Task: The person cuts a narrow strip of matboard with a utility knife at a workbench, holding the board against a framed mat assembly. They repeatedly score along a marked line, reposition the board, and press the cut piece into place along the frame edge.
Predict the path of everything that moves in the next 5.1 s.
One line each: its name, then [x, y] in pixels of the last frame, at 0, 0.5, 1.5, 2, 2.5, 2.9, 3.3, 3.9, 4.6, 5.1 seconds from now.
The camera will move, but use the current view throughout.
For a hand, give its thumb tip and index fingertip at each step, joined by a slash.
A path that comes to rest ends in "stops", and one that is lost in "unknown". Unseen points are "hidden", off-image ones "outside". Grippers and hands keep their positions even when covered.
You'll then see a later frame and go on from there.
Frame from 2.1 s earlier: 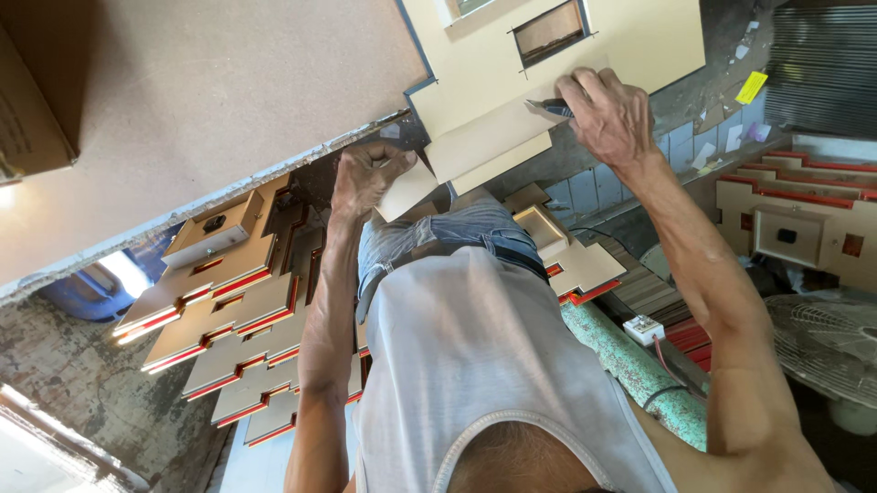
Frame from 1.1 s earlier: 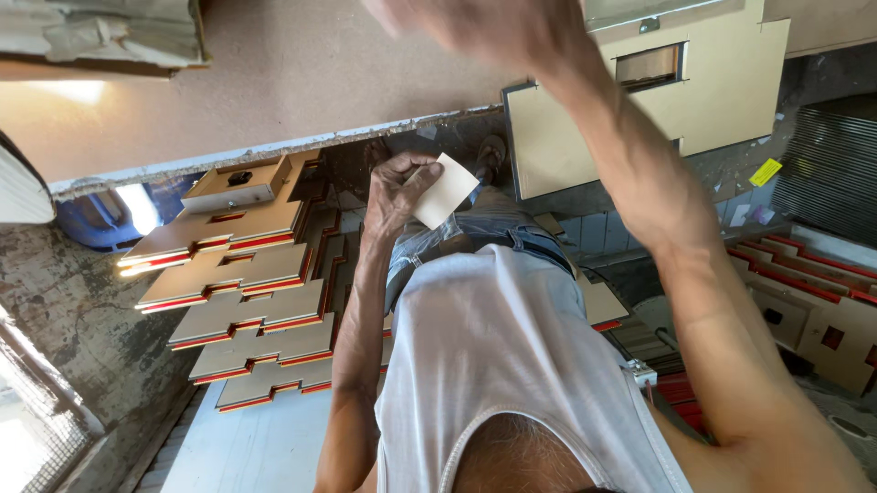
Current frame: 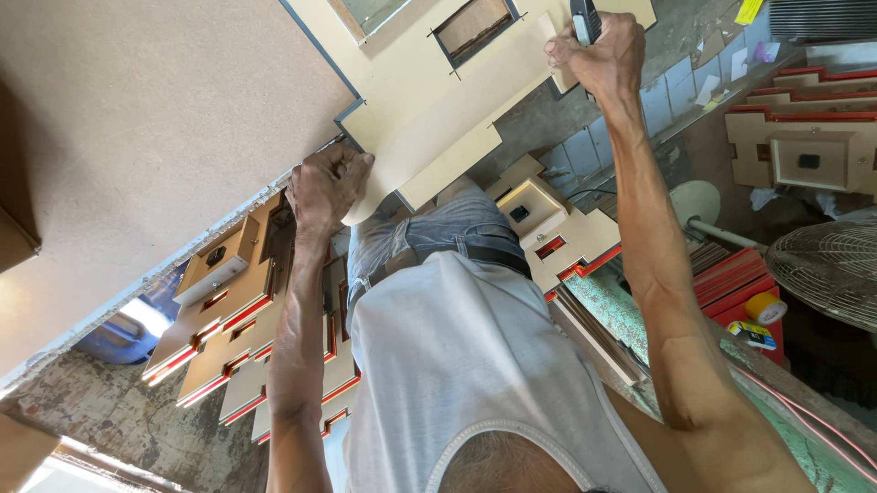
utility knife: [585, 19] [440, 161] [493, 95] [422, 54] [392, 103] [371, 137] [453, 138] [564, 4] [444, 135] [402, 173]
roll of tan paper tape: [362, 203] [367, 199] [371, 194] [331, 248] [332, 273] [339, 195] [400, 179] [365, 199] [366, 189] [370, 186]
tan paper strip: [473, 103] [480, 89] [457, 115] [344, 149] hidden hidden hidden hidden hidden hidden
tan paper strip: hidden hidden hidden hidden hidden hidden hidden [464, 91] [481, 76] [481, 76]
left hand: [365, 158]/[359, 167] [374, 152]/[369, 158] [375, 155]/[369, 164] [316, 217]/[322, 217] [319, 260]/[321, 251] [327, 178]/[330, 171] [399, 152]/[397, 147] [373, 157]/[366, 174] [373, 142]/[357, 148] [379, 141]/[361, 141]
right hand: [551, 39]/[561, 44] [446, 173]/[439, 120] [510, 118]/[487, 70] [406, 87]/[407, 58] unknown

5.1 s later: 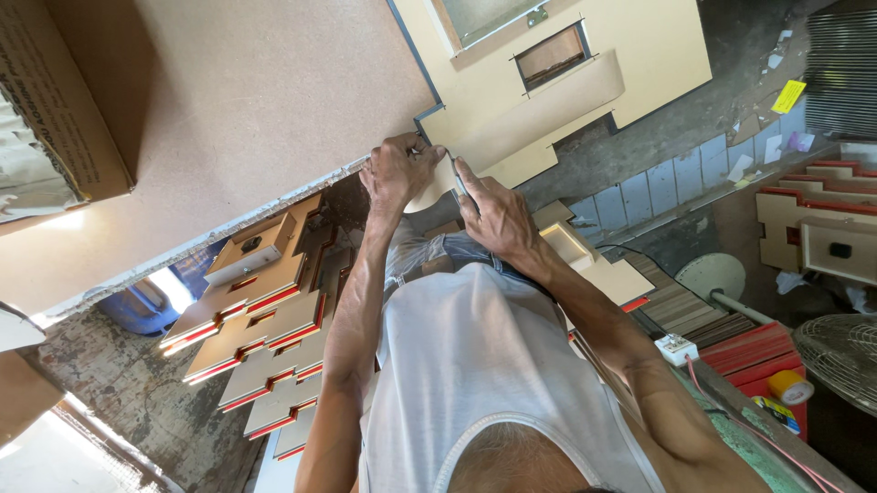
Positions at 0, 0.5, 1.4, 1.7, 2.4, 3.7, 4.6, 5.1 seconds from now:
utility knife: [460, 182] [550, 180] [27, 72] [161, 69] [620, 80] [458, 181] [548, 129] [547, 127]
roll of tan paper tape: [425, 192] [429, 187] [397, 242] [395, 208] [409, 206] [427, 195] [424, 196] [370, 225]
tan paper strip: hidden hidden hidden hidden [518, 133] [538, 115] [515, 130] [505, 123]
left hand: [442, 152]/[425, 151] [439, 153]/[425, 151] [394, 242]/[395, 227] [387, 204]/[390, 197] [433, 175]/[427, 183] [446, 158]/[438, 168] [439, 165]/[427, 183] [373, 200]/[375, 210]
right hand: [462, 199]/[460, 153] [545, 196]/[542, 148] [113, 61]/[133, 37] [144, 126]/[157, 85] [587, 95]/[592, 94] [462, 205]/[458, 151] [567, 157]/[548, 102] [567, 148]/[550, 94]

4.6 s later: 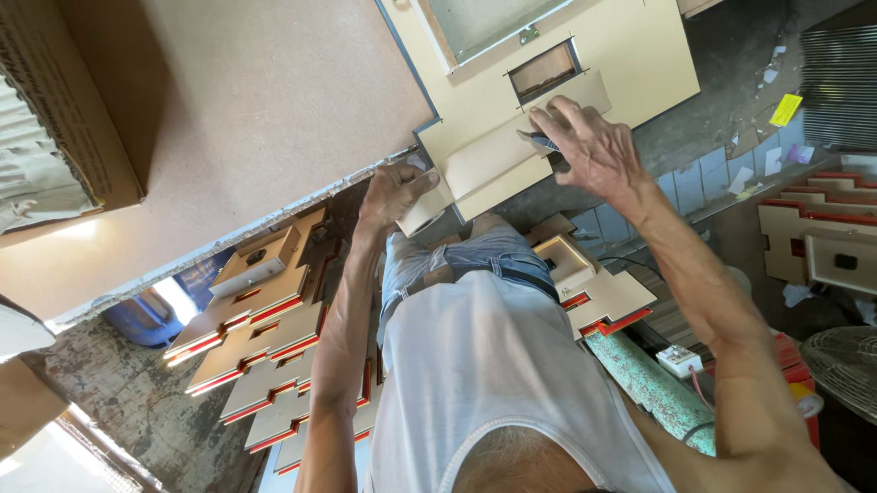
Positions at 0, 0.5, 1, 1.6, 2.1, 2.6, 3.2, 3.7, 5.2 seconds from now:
utility knife: [543, 141] [541, 139] [450, 130] [116, 159] [531, 134] [630, 94] [465, 192] [502, 255] [248, 76]
roll of tan paper tape: [423, 207] [371, 236] [362, 245] [355, 227] [414, 214] [411, 215] [422, 210] [429, 204] [394, 229]
tan paper strip: [510, 142] [500, 136] [412, 114] hidden hidden hidden hidden hidden hidden
tan paper strip: hidden hidden hidden hidden hidden [522, 145] [537, 133] [537, 133] hidden
left hand: [438, 177]/[426, 194] [373, 211]/[375, 221] [357, 221]/[364, 230] [348, 218]/[358, 214] [425, 190]/[424, 187] [425, 179]/[418, 196] [433, 179]/[427, 183] [440, 175]/[435, 177] [389, 214]/[394, 208]
right hand: [561, 168]/[541, 115] [562, 159]/[543, 108] [448, 140]/[440, 117] [81, 191]/[80, 157] [508, 155]/[512, 149] [603, 107]/[608, 111] [467, 209]/[466, 167] [494, 253]/[488, 213] [261, 133]/[274, 104]

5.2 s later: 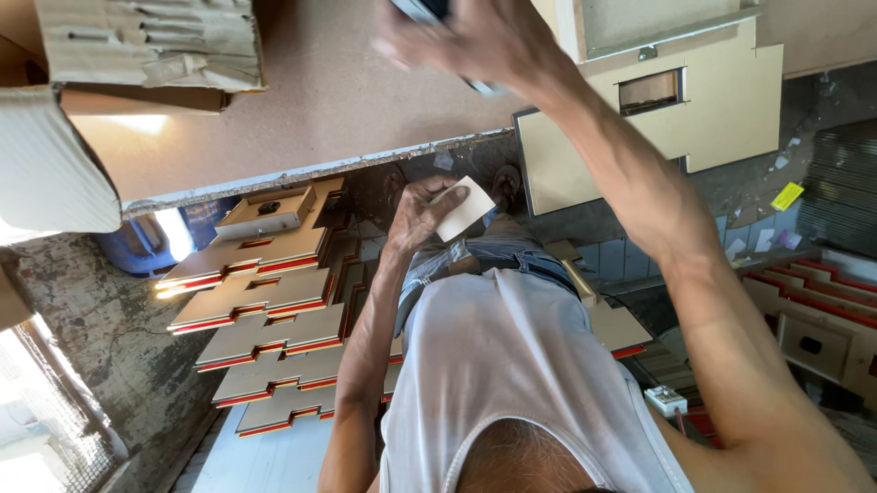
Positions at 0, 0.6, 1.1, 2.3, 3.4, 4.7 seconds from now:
utility knife: [425, 11] [673, 146] [710, 115] [627, 211] hidden [705, 123]
roll of tan paper tape: [462, 208] [495, 212] [474, 200] [490, 198] [410, 219] [473, 194]
tan paper strip: hidden [596, 172] [607, 153] [612, 160] outside hidden
left hand: [464, 192]/[466, 188] [522, 191]/[510, 189] [500, 169]/[485, 174] [509, 172]/[496, 182] [413, 176]/[414, 179] [499, 164]/[483, 173]
right hand: [417, 70]/[432, 47] [643, 151]/[643, 152] [681, 125]/[685, 129] [608, 226]/[618, 178] outside [674, 129]/[683, 128]

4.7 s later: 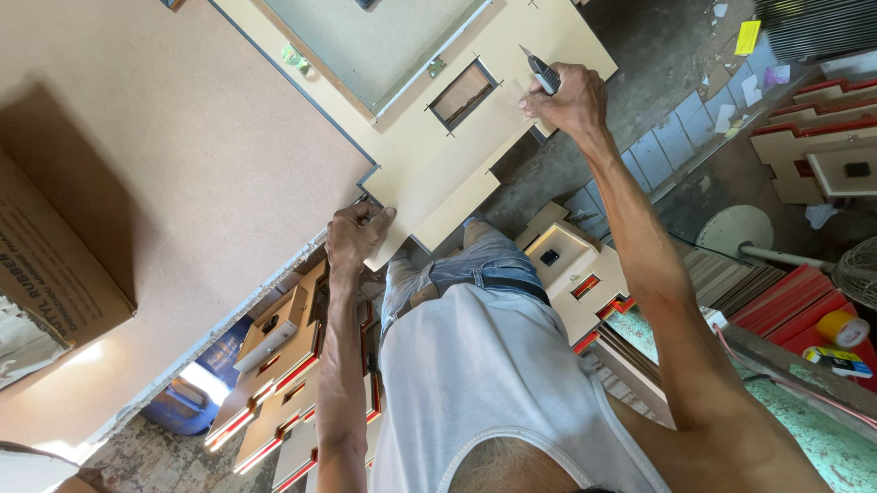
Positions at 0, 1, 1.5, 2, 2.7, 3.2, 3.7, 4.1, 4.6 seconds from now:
utility knife: [543, 74] [426, 235] [460, 170] [434, 181] [398, 196] [549, 91] [547, 79] [457, 180] [418, 226]
roll of tan paper tape: [384, 248] [393, 242] [394, 248] [345, 281] [380, 245] [379, 257] [386, 254] [389, 252] [393, 245]
tan paper strip: [466, 153] [470, 150] [455, 171] hidden hidden hidden hidden hidden hidden
tan paper strip: hidden hidden hidden hidden hidden [468, 164] [470, 157] [481, 144] [481, 144]
left hand: [390, 211]/[384, 225] [402, 209]/[395, 216] [403, 217]/[396, 225] [328, 262]/[332, 261] [367, 225]/[371, 220] [396, 220]/[392, 228] [390, 217]/[387, 230] [394, 217]/[391, 229] [399, 210]/[395, 219]
right hand: [520, 94]/[527, 89] [444, 250]/[426, 215] [476, 182]/[442, 153] [9, 239]/[14, 209] [388, 217]/[391, 200] [528, 115]/[533, 116] [533, 100]/[537, 101] [472, 197]/[460, 157] [436, 243]/[408, 205]

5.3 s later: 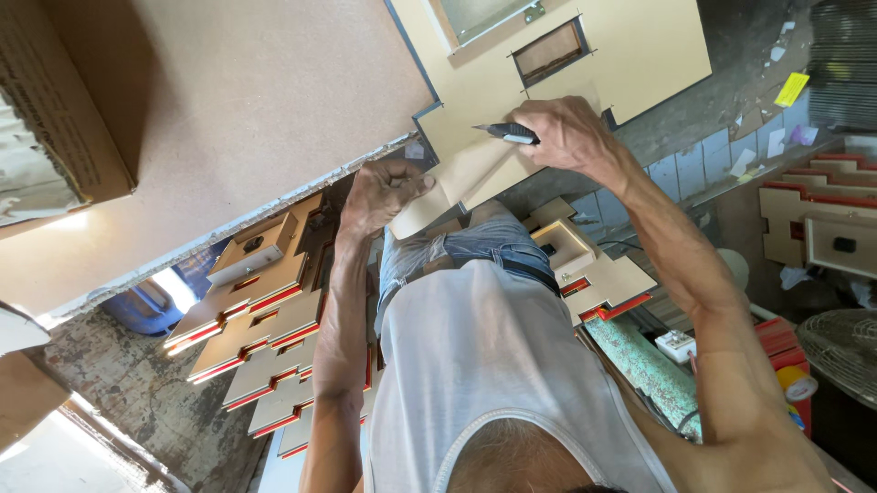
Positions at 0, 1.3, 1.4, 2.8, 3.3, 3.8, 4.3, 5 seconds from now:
utility knife: [513, 133] [464, 137] [480, 135] [465, 177] [516, 229] [534, 91] [516, 108] [492, 131]
roll of tan paper tape: [417, 212] [420, 195] [436, 190] [424, 188] [428, 184] [399, 197] [378, 223] [428, 191]
tan paper strip: hidden hidden hidden [536, 112] [536, 112] [486, 110] hidden hidden
left hand: [429, 182]/[422, 186] [432, 163]/[434, 163] [448, 162]/[446, 162] [444, 155]/[430, 158] [447, 154]/[434, 160] [401, 170]/[397, 174] [365, 213]/[366, 204] [438, 173]/[435, 164]
right hand: [514, 138]/[510, 123] [447, 169]/[453, 159] [459, 166]/[465, 154] [460, 194]/[456, 147] [504, 232]/[501, 183] [525, 106]/[530, 87] outside [475, 155]/[483, 138]

